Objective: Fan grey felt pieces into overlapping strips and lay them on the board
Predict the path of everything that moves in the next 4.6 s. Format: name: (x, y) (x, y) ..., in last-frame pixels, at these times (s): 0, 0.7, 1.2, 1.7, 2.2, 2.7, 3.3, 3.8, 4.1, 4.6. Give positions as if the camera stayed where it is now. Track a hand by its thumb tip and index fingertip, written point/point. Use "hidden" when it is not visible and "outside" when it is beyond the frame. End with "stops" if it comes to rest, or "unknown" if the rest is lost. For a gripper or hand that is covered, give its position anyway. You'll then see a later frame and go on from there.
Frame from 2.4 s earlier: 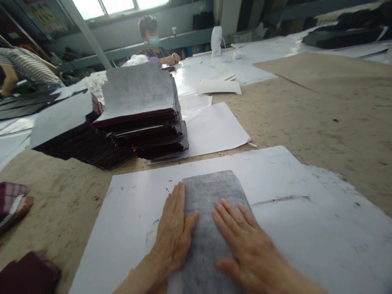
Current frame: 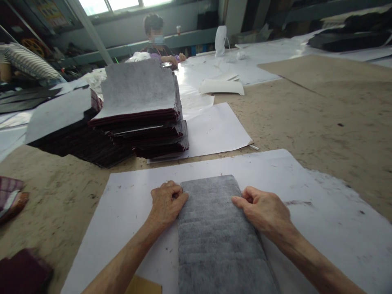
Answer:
stack of grey felt pieces: (218, 241) (217, 245) (216, 250) (216, 261) (220, 269) (222, 277) (227, 281) (225, 267) (222, 262) (221, 262)
left hand: (185, 193)/(180, 204) (181, 197)/(177, 180) (209, 246)/(196, 209) (182, 206)/(187, 188) (185, 208)/(187, 188) (187, 209)/(188, 188) (188, 211)/(189, 188) (188, 210)/(189, 188) (188, 209)/(189, 188) (188, 225)/(184, 202)
right hand: (236, 196)/(246, 207) (242, 192)/(250, 181) (221, 243)/(220, 207) (204, 271)/(203, 221) outside/(197, 265) outside outside outside outside/(182, 282) (236, 223)/(231, 210)

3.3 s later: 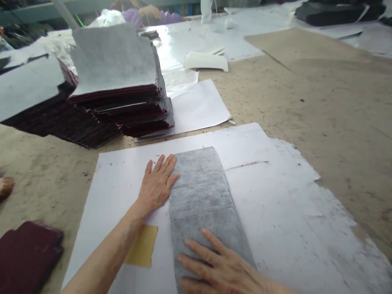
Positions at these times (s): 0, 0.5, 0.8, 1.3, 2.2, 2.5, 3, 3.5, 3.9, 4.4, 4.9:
stack of grey felt pieces: (205, 214) (203, 205) (201, 203) (200, 203) (202, 206) (202, 205) (201, 203) stops
left hand: (176, 175)/(176, 158) (176, 174)/(176, 158) (176, 174)/(176, 158) (175, 183)/(172, 167) (173, 192)/(169, 202) (174, 192)/(170, 202) (172, 194)/(168, 197) (173, 192)/(176, 176) (172, 190)/(168, 198) stops
right hand: (200, 293)/(181, 279) (195, 282)/(172, 269) (187, 252)/(172, 217) (213, 179)/(210, 170) (223, 192)/(237, 204) (223, 192)/(236, 204) (226, 192)/(233, 193) (220, 183)/(217, 173) (220, 185)/(235, 196) stops

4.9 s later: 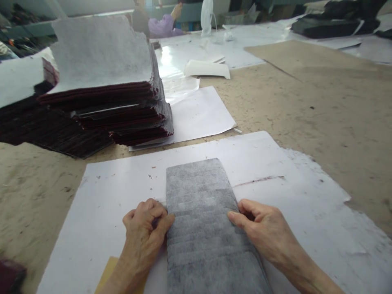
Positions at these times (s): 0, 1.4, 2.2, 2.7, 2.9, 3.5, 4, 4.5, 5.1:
stack of grey felt pieces: (206, 228) (204, 221) stops
left hand: (171, 214)/(165, 227) (175, 204)/(163, 212) (174, 200)/(161, 211) (174, 198)/(162, 209) (174, 198)/(163, 209) (176, 198)/(176, 180) (174, 197)/(166, 204) (172, 195)/(162, 210) (171, 195)/(163, 209)
right hand: (231, 210)/(248, 224) (230, 198)/(242, 207) (230, 194)/(239, 202) (229, 192)/(239, 200) (230, 194)/(240, 202) (227, 189)/(219, 175) (227, 193)/(238, 200) (227, 192)/(240, 204) (228, 193)/(238, 204)

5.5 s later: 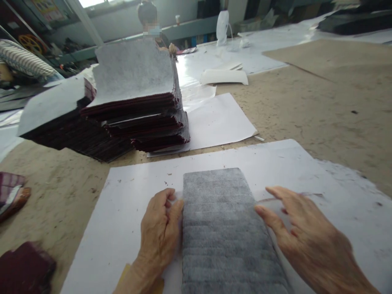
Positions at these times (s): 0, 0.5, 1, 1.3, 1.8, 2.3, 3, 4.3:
left hand: (181, 202)/(176, 192) (195, 207)/(193, 185) (196, 199)/(187, 200) (189, 208)/(182, 225) (188, 207)/(184, 224) (189, 207)/(186, 223) (189, 210)/(186, 222) (194, 217)/(188, 185)
right hand: (260, 206)/(267, 189) (241, 206)/(238, 187) (238, 195)/(247, 195) (250, 206)/(267, 226) (249, 205)/(261, 223) (248, 205)/(261, 221) (251, 207)/(260, 221) (253, 212)/(254, 179)

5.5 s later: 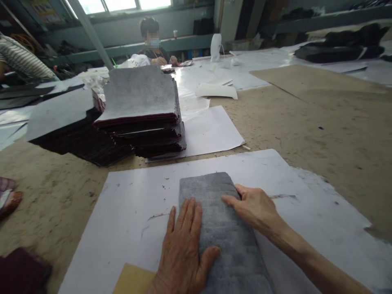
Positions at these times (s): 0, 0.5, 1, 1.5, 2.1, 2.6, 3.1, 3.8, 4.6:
stack of grey felt pieces: (217, 237) (220, 227) (220, 239) (221, 243) (219, 246) (218, 235) (217, 239) stops
left hand: (215, 247)/(202, 207) (216, 218)/(203, 186) (204, 204)/(201, 185) (192, 202)/(193, 183) (191, 201)/(194, 182) (192, 201)/(195, 182) (194, 222)/(195, 203) (195, 223)/(194, 206) (195, 234)/(182, 250)

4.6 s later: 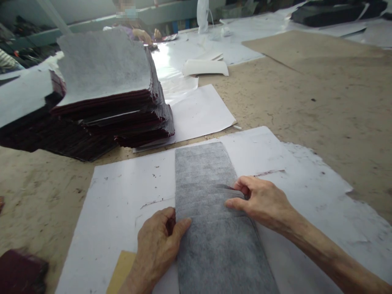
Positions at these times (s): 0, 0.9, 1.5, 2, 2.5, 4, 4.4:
stack of grey felt pieces: (212, 219) (213, 218) (212, 218) (211, 219) (212, 219) (214, 226) (214, 227)
left hand: (188, 217)/(176, 232) (183, 217)/(173, 237) (184, 219)/(172, 239) (183, 221)/(171, 239) (183, 221)/(175, 239) (184, 220)/(188, 198) (184, 222)/(177, 226)
right hand: (231, 199)/(240, 196) (242, 206)/(257, 225) (241, 215)/(257, 233) (240, 217)/(259, 235) (242, 215)/(255, 233) (240, 211)/(231, 191) (242, 215)/(249, 218)

